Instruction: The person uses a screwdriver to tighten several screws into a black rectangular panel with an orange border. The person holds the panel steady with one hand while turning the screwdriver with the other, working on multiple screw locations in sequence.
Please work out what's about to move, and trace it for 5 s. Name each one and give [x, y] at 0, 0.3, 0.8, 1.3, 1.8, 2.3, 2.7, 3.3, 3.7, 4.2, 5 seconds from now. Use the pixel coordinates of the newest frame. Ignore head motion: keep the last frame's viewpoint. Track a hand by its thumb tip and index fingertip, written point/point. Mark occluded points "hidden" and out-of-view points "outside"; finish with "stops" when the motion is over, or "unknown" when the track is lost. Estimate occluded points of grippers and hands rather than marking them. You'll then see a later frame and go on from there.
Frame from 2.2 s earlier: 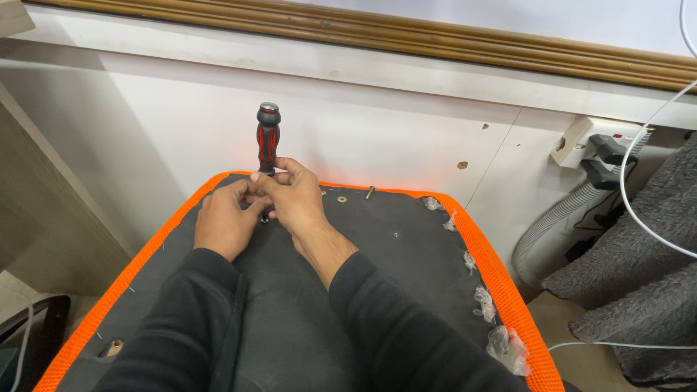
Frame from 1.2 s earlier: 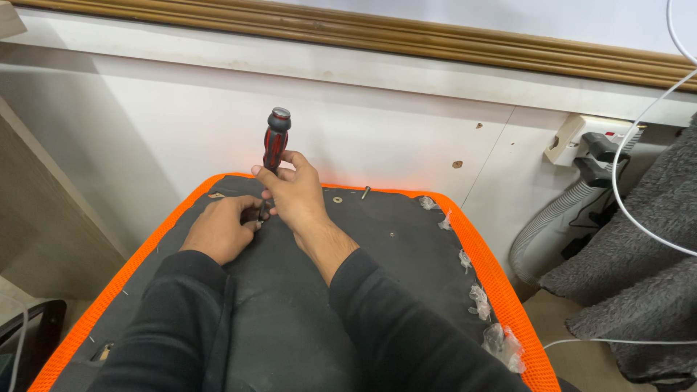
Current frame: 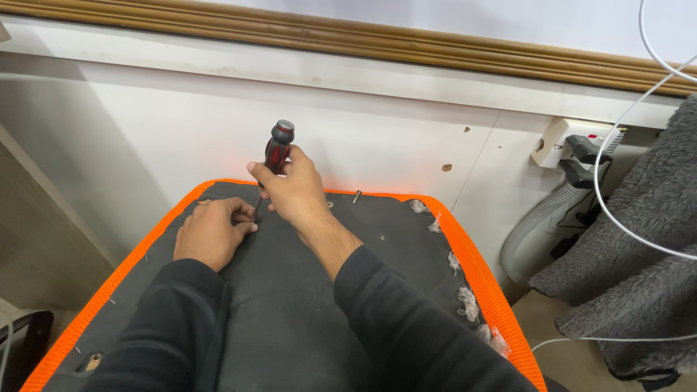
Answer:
red and black screwdriver: [273, 161] [269, 159] [270, 160] [386, 165] [369, 198] [357, 200] [359, 198] stops
right hand: [248, 165]/[266, 161] [244, 166]/[259, 160] [254, 159]/[269, 142] [388, 154]/[399, 154] [379, 186]/[382, 188] [371, 188]/[374, 189] [374, 190]/[376, 186] [379, 192]/[381, 185] [386, 192]/[383, 186] [388, 191]/[383, 189] [384, 190]/[376, 187]

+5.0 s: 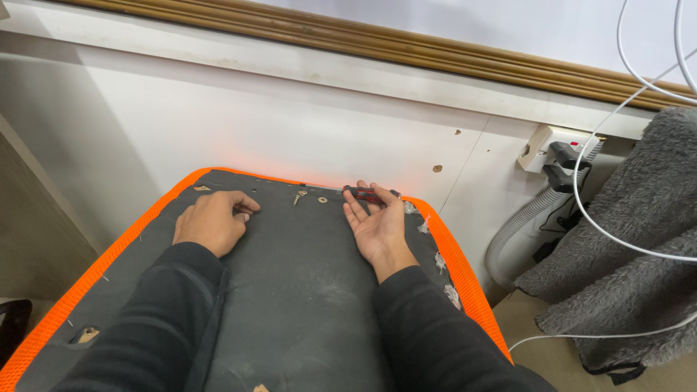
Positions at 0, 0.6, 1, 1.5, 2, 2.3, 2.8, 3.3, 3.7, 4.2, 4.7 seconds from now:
red and black screwdriver: [355, 192] [334, 194] [334, 196] [339, 199] [340, 200] [372, 185] [368, 194] [351, 197] [350, 199] [362, 194] [362, 193]
right hand: [376, 187]/[368, 184] [359, 186]/[351, 181] [357, 184]/[350, 182] [368, 187]/[358, 185] [370, 188]/[359, 186] [397, 180]/[392, 173] [390, 187]/[388, 180] [373, 185]/[368, 180] [373, 185]/[366, 180] [381, 186]/[377, 180] [377, 185]/[374, 177]

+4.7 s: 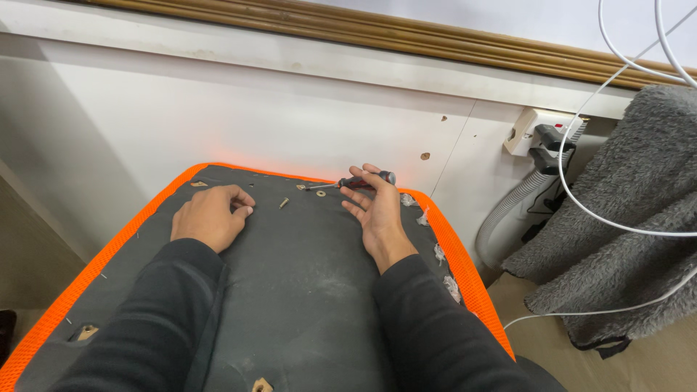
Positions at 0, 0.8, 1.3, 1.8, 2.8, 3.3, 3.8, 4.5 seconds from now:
right hand: [366, 173]/[363, 165] [350, 170]/[348, 169] [331, 179]/[333, 186] stops

